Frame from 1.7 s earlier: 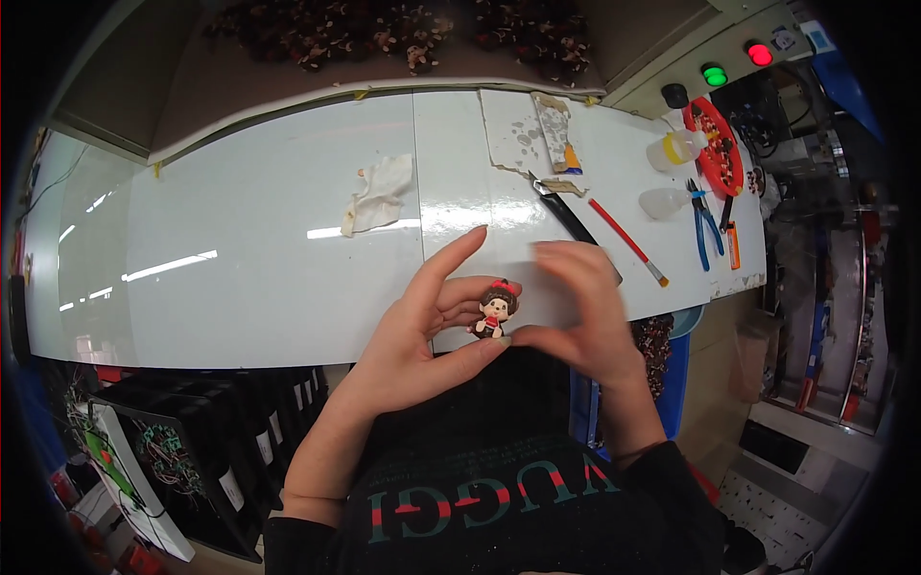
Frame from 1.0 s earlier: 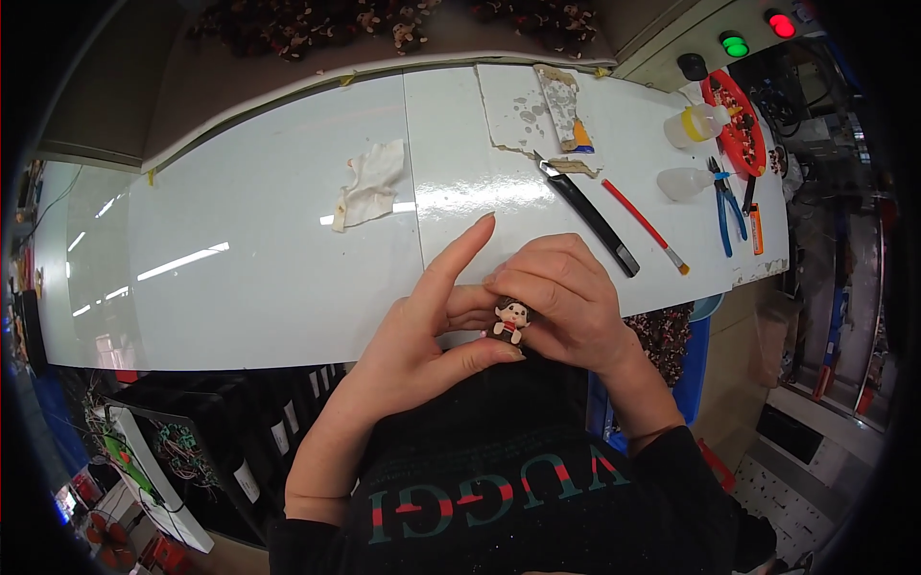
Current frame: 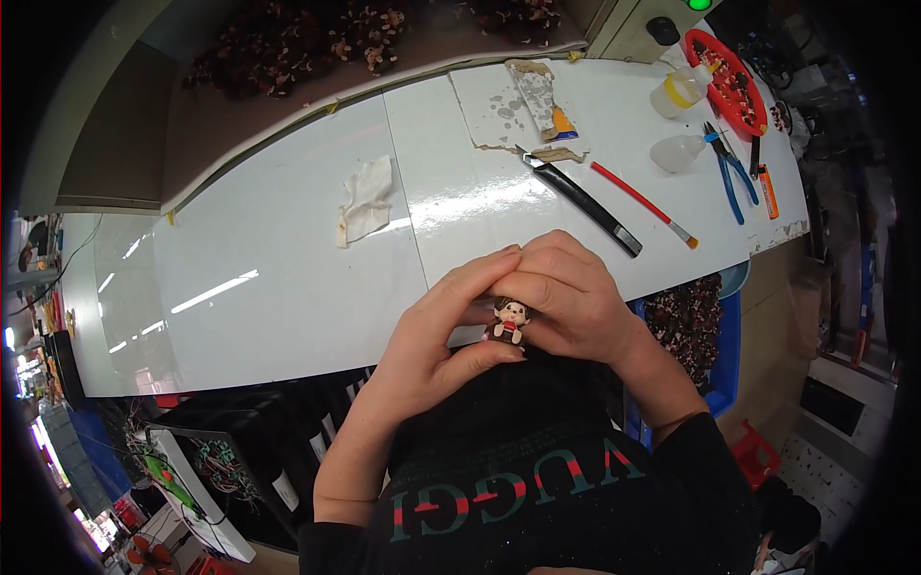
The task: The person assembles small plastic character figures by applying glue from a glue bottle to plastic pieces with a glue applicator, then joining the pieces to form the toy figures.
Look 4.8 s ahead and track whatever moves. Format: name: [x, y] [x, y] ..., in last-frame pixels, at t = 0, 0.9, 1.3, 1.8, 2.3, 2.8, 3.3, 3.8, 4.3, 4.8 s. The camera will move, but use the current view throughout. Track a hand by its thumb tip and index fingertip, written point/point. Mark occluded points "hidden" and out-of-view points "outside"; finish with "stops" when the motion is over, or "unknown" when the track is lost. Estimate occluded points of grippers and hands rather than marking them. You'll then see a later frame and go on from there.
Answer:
small brown monkey figure with red bow: [508, 321] [506, 320] [506, 321] [506, 319] [506, 322] [496, 317] [502, 319] [506, 308] [495, 310] [427, 315]
glue bottle with yellow band and nozzle: [679, 92] [679, 92] [679, 92] [679, 92] [679, 92] [679, 92] [679, 92] [679, 92] [679, 92] [769, 127]
left hand: [520, 355]/[512, 255] [516, 354]/[508, 256] [517, 354]/[509, 255] [517, 354]/[509, 255] [516, 355]/[508, 256] [509, 346]/[498, 260] [518, 339]/[506, 277] [520, 335]/[505, 272] [502, 337]/[494, 263] [446, 346]/[432, 277]
right hand: [503, 319]/[499, 285] [501, 316]/[496, 286] [502, 317]/[495, 285] [503, 316]/[496, 285] [503, 319]/[493, 287] [501, 310]/[505, 278] [513, 306]/[532, 293] [581, 290]/[609, 269] [785, 143]/[797, 133] [735, 125]/[735, 96]

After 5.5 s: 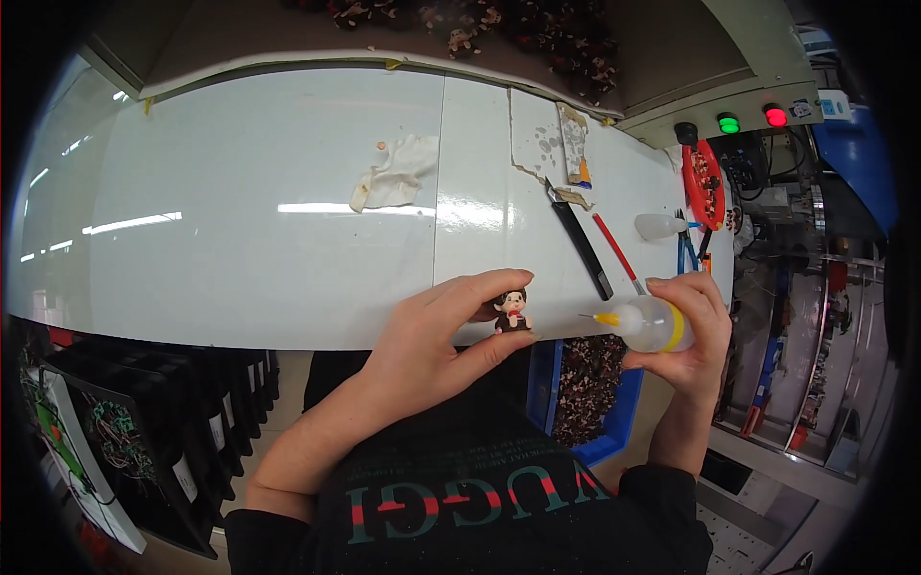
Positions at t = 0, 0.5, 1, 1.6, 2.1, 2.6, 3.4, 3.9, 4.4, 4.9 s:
small brown monkey figure with red bow: [512, 310] [510, 315] [509, 316] [511, 318] [516, 318] [521, 318] [528, 320] [520, 317] [583, 326] [577, 327]
glue bottle with yellow band and nozzle: [648, 325] [621, 315] [613, 313] [614, 314] [618, 314] [622, 315] [636, 321] [767, 306] [734, 234] [690, 188]
left hand: [522, 340]/[526, 276] [522, 344]/[525, 280] [516, 346]/[523, 281] [518, 349]/[526, 284] [522, 349]/[530, 284] [527, 349]/[535, 285] [533, 351]/[542, 286] [524, 352]/[536, 285] [583, 351]/[593, 291] [579, 349]/[587, 291]
right hand: [614, 370]/[649, 284] [594, 355]/[618, 279] [591, 352]/[610, 279] [591, 350]/[610, 280] [596, 349]/[615, 281] [599, 348]/[621, 283] [609, 359]/[636, 286] [771, 327]/[777, 273] [761, 242]/[761, 227] [758, 223]/[768, 218]

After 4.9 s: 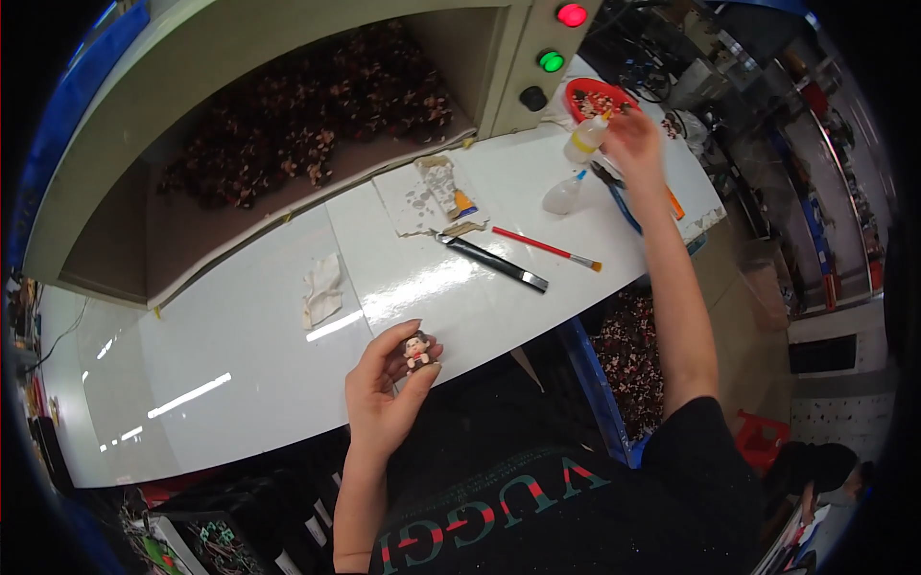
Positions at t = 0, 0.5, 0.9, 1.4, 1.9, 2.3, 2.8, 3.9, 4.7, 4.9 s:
small brown monkey figure with red bow: [417, 352] [396, 360] [378, 378] [382, 370] [380, 366] [383, 366] [405, 347] [394, 345] stops
black utility knife: [495, 263] [483, 261] [505, 260] [519, 255] stops
crumpled white tissue: [322, 290] [322, 290] [322, 290] [390, 299] [454, 320] [434, 297] stops
left hand: [429, 367]/[411, 324] [412, 377]/[392, 333] [392, 398]/[375, 351] [395, 390]/[379, 346] [395, 385]/[378, 344] [398, 382]/[377, 338] [404, 366]/[389, 322] [377, 355]/[381, 323] [369, 351]/[372, 314] [368, 350]/[374, 316]
right hand: [610, 133]/[630, 115] [483, 290]/[474, 277] [427, 297]/[412, 285] [367, 310]/[349, 306] [437, 333]/[408, 325] [428, 352]/[415, 331] [414, 362]/[402, 327] [401, 355]/[390, 335] [403, 364]/[403, 335] [405, 366]/[405, 337]

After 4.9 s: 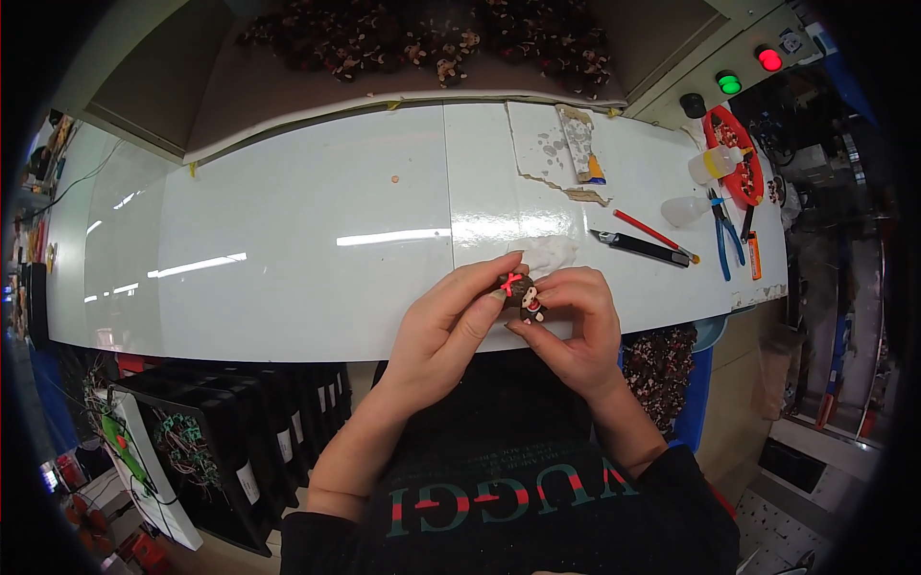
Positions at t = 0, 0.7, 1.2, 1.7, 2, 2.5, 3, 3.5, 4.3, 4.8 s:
small brown monkey figure with red bow: [524, 298] [527, 298] [535, 300] [535, 305] [537, 306] [531, 298] [535, 312] stops
left hand: [493, 298]/[511, 257] [497, 299]/[515, 254] [505, 301]/[521, 260] [507, 298]/[527, 269] [499, 296]/[523, 273] [488, 299]/[513, 270] [491, 335]/[509, 310] [492, 335]/[506, 308] [535, 338]/[530, 284] [543, 329]/[539, 272]
right hand: [514, 326]/[542, 297] [517, 330]/[548, 296] [522, 340]/[549, 298] [522, 349]/[557, 295] [523, 350]/[560, 293] [513, 344]/[547, 288] [547, 309]/[559, 272] [538, 313]/[552, 280] [536, 352]/[557, 306] [543, 347]/[564, 304]

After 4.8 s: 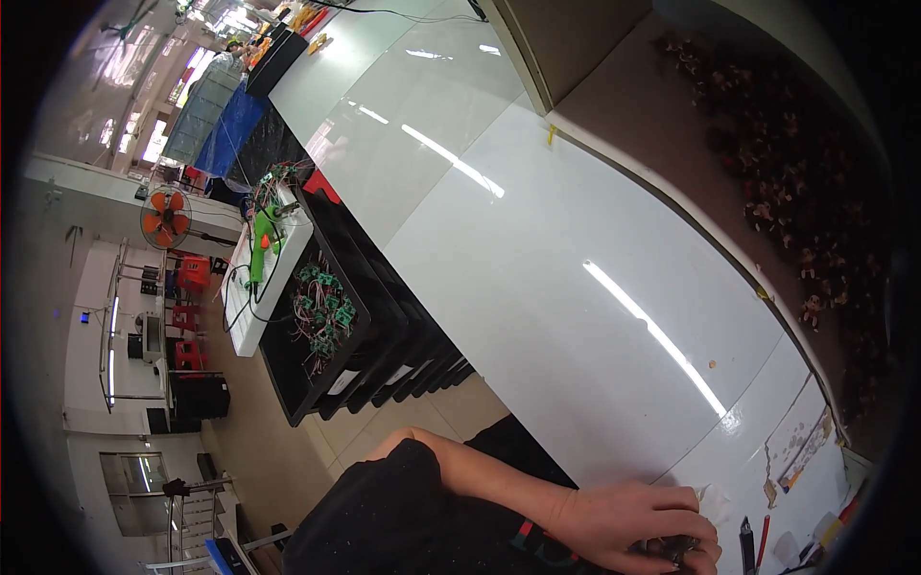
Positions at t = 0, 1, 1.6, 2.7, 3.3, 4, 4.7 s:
small brown monkey figure with red bow: [671, 548] [694, 526] [684, 546] [674, 546] [674, 543] [669, 539] [664, 529]
left hand: [666, 567]/[706, 537] [679, 544]/[722, 511] [663, 570]/[710, 532] [654, 571]/[693, 532] [657, 566]/[689, 529] [653, 560]/[688, 525] [640, 541]/[679, 523]
right hand: [650, 565]/[688, 553] [666, 532]/[704, 539] [658, 544]/[697, 545] [651, 542]/[690, 543] [654, 535]/[689, 536] [647, 529]/[687, 534] [646, 525]/[684, 521]

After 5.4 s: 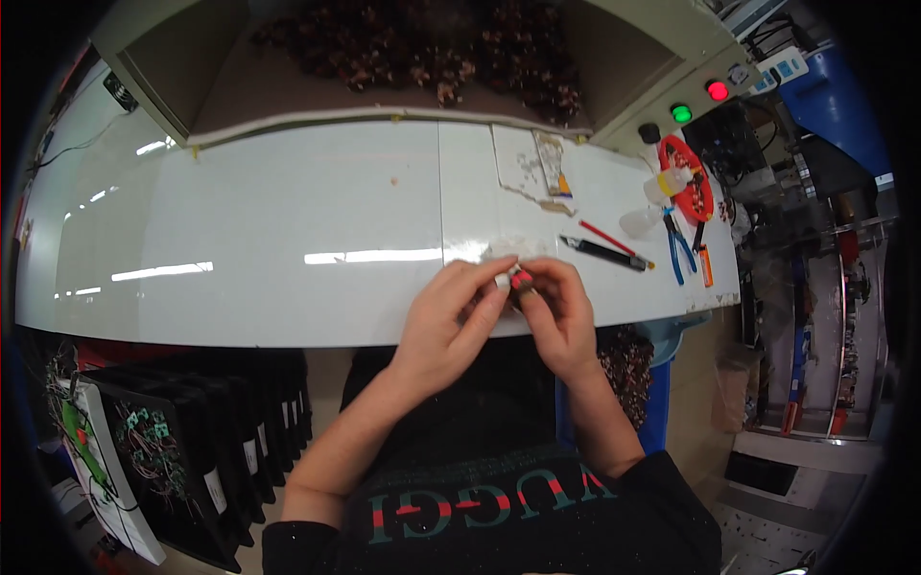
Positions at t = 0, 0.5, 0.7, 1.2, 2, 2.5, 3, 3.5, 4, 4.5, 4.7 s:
left hand: [497, 296]/[509, 259] [429, 290]/[452, 246] [355, 170]/[364, 118] [330, 104]/[316, 69] [332, 96]/[323, 60] [336, 102]/[328, 70] [336, 125]/[344, 92] [317, 261]/[317, 232] [327, 278]/[311, 228] [314, 253]/[312, 226] [314, 248]/[312, 226]
right hand: [524, 299]/[528, 267] [654, 306]/[665, 274] [527, 158]/[524, 121] outside [388, 25]/[381, 6] [475, 42]/[474, 28] [420, 40]/[427, 21] [429, 33]/[432, 19] [428, 34]/[434, 20] [433, 34]/[441, 19] [461, 97]/[466, 84]

